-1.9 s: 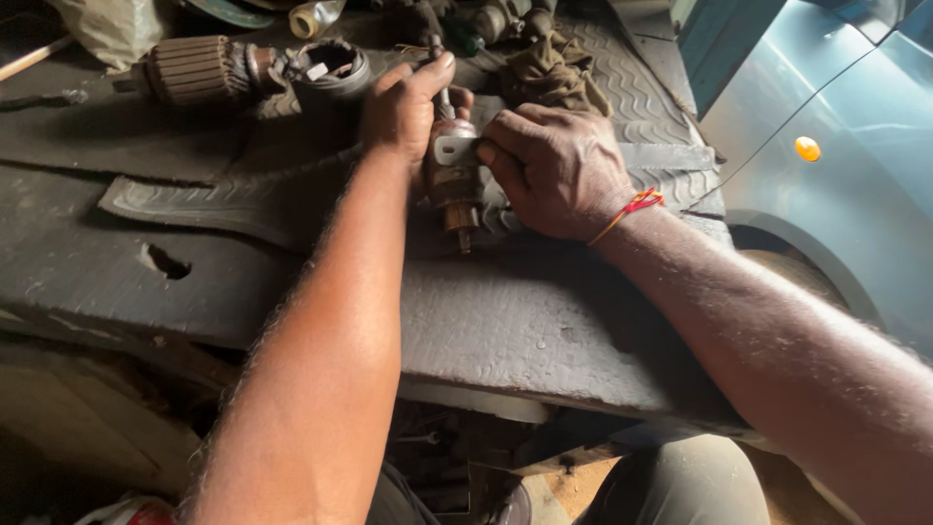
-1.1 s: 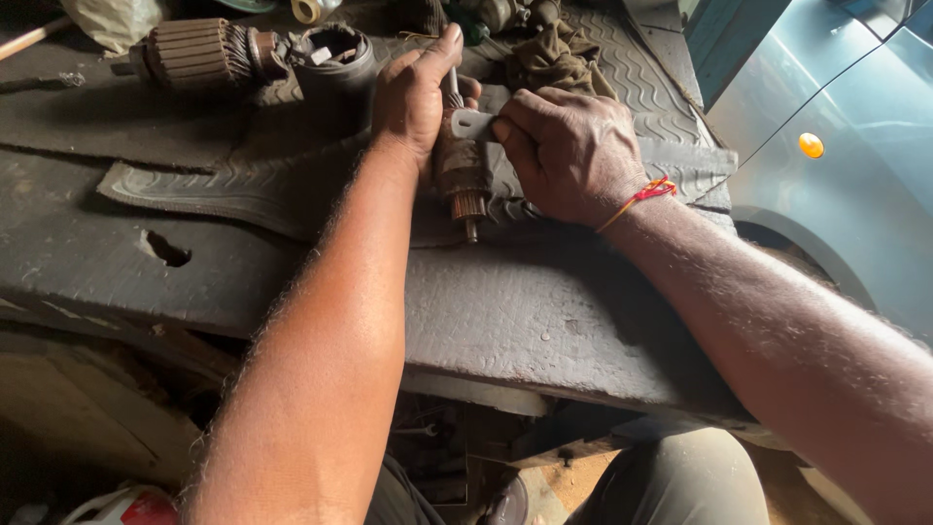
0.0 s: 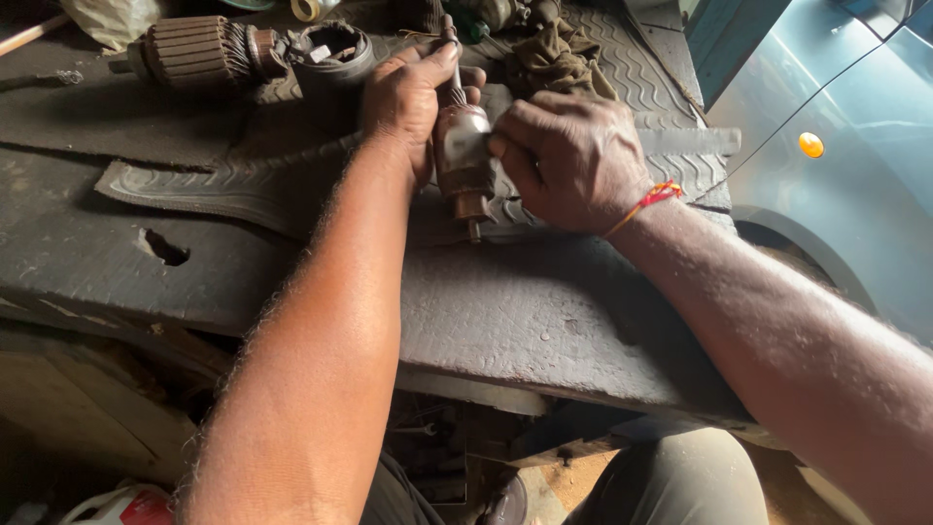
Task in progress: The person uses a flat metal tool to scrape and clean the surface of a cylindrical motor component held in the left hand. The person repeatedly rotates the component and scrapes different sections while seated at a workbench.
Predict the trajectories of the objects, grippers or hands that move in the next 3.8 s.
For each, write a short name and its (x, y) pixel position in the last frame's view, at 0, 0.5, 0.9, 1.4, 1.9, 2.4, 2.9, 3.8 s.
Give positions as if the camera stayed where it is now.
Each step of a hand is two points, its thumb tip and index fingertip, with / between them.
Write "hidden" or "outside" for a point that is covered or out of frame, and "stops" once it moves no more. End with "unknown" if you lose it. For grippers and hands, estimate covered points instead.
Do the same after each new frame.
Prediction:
small metal motor armature: (464, 155) (472, 152) (471, 154) (472, 147) (473, 149) (470, 154) (481, 153) (494, 153)
flat steel hacksaw blade: (665, 141) (670, 142) (673, 139) (674, 125) (695, 125) (704, 126) (708, 135) (723, 122)
left hand: (453, 44)/(459, 44) (462, 47)/(456, 52) (464, 47)/(458, 54) (464, 49)/(460, 54) (460, 49)/(458, 58) (462, 50)/(462, 56) (476, 60)/(475, 70) (517, 89)/(499, 77)
right hand: (501, 143)/(513, 141) (503, 134)/(516, 132) (506, 132)/(522, 133) (502, 133)/(521, 129) (518, 127)/(534, 121) (512, 135)/(527, 126) (517, 118)/(534, 116) (519, 121)/(531, 107)

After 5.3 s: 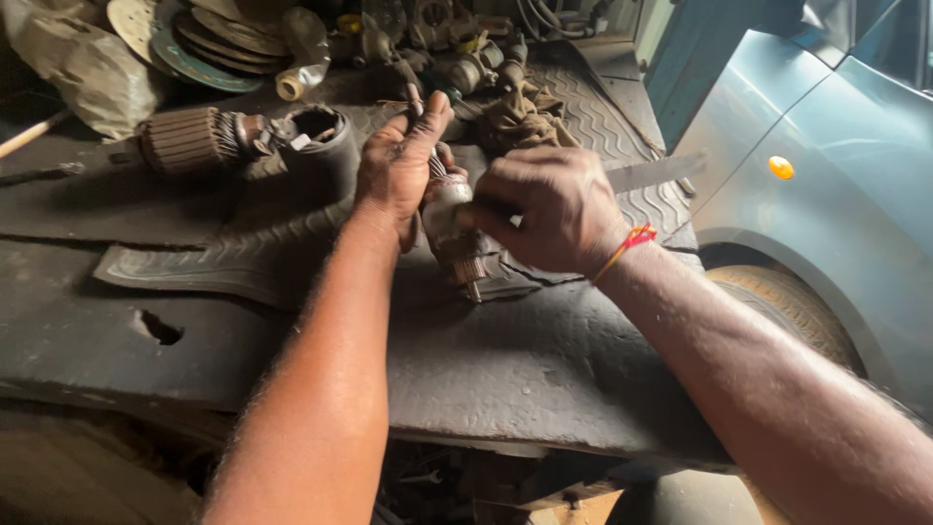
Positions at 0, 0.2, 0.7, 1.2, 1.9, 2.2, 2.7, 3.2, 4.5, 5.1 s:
flat steel hacksaw blade: (633, 176) (637, 188) (659, 199) (649, 196) (643, 199) (635, 198) (646, 199) (622, 198) (620, 195) (635, 202)
left hand: (442, 105)/(450, 129) (439, 105)/(453, 124) (431, 103)/(455, 118) (393, 106)/(416, 123) (411, 103)/(421, 128) (409, 102)/(430, 122) (418, 107)/(442, 123) (416, 110)/(434, 125) (449, 118)/(448, 132) (448, 117)/(458, 131)
right hand: (473, 214)/(498, 202) (469, 212)/(495, 198) (491, 181)/(513, 171) (493, 191)/(513, 176) (470, 202)/(496, 192) (471, 211)/(497, 196) (472, 200)/(503, 191) (456, 232)/(488, 223) (457, 238)/(489, 224) (470, 214)/(505, 203)

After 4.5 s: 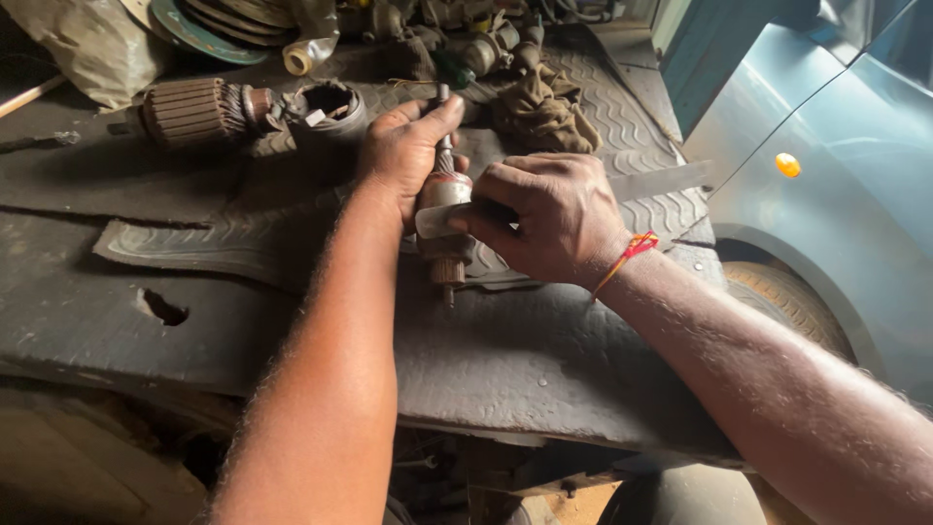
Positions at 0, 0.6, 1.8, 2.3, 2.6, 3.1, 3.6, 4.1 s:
flat steel hacksaw blade: (637, 185) (651, 193) (642, 188) (663, 203) (657, 195) (645, 192) (655, 196) (644, 196)
left hand: (458, 99)/(455, 114) (456, 98)/(466, 113) (449, 102)/(459, 115) (458, 105)/(464, 116) (453, 98)/(467, 109) (478, 113)/(474, 138) (449, 103)/(462, 114) (468, 124)/(467, 138)
right hand: (465, 224)/(499, 210) (479, 199)/(515, 190) (470, 207)/(501, 197) (480, 192)/(515, 186) (473, 197)/(506, 191) (475, 216)/(506, 204) (465, 196)/(504, 187) (468, 208)/(498, 196)

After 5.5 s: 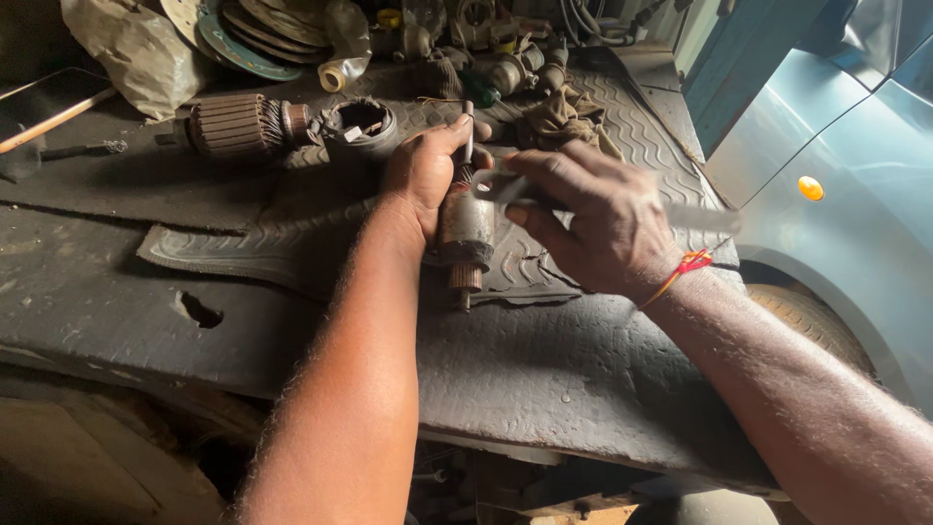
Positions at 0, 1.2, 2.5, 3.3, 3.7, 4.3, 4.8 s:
flat steel hacksaw blade: (685, 217) (690, 218) (682, 227) (681, 226) (674, 227) stops
left hand: (465, 115)/(487, 133) (463, 114)/(482, 133) (468, 110)/(485, 128) (461, 102)/(477, 123) (466, 107)/(475, 125) stops
right hand: (514, 209)/(513, 162) (501, 228)/(501, 211) (497, 224)/(500, 212) (504, 223)/(506, 203) (496, 232)/(493, 209) stops

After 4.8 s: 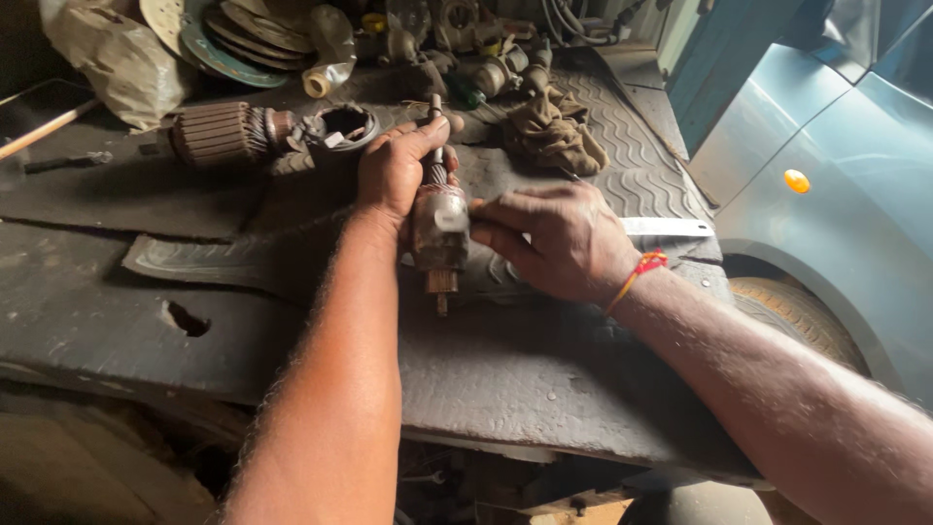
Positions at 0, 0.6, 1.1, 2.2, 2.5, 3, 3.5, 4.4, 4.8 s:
left hand: (439, 121)/(454, 127) (438, 118)/(457, 130) (440, 118)/(457, 128) (443, 122)/(458, 130) (443, 119)/(459, 130) (439, 119)/(457, 132) (439, 121)/(462, 134) (453, 125)/(460, 145) (458, 123)/(460, 145)

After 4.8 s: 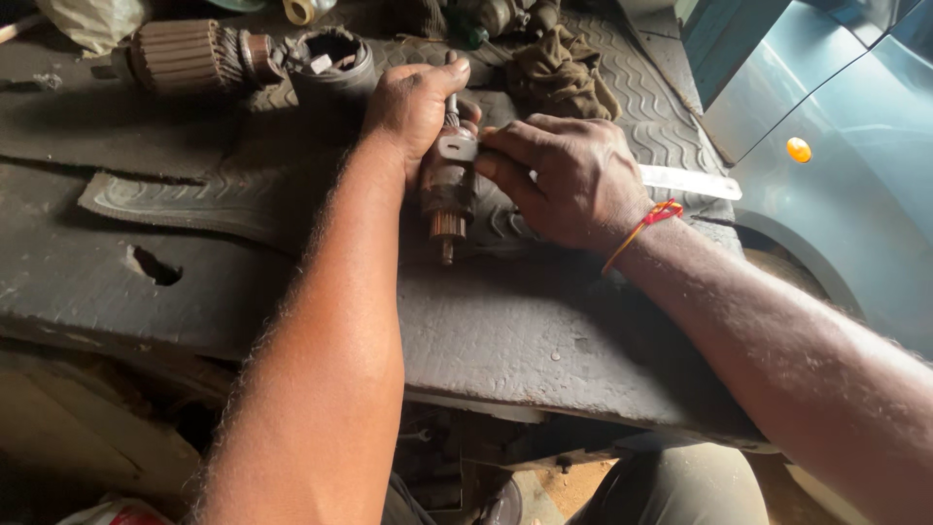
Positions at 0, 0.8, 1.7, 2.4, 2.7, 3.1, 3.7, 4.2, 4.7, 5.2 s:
small metal motor armature: (448, 172) (450, 170) (451, 169) (451, 166) (454, 157) (452, 167) (457, 164) (451, 159) stops
left hand: (464, 62)/(465, 88) (469, 57)/(468, 85) (461, 46)/(461, 79) (465, 48)/(460, 77) (465, 54)/(463, 76) (466, 51)/(468, 75) (459, 60)/(462, 44) (450, 54)/(450, 32) (458, 53)/(447, 19) (459, 58)/(453, 29)
right hand: (478, 176)/(480, 149) (476, 172)/(478, 148) (482, 171)/(485, 147) (473, 177)/(478, 152) (479, 174)/(482, 151) (488, 161)/(495, 149) (485, 179)/(493, 166) (487, 174)/(492, 162) (493, 164)/(495, 152) (495, 160)/(502, 152)

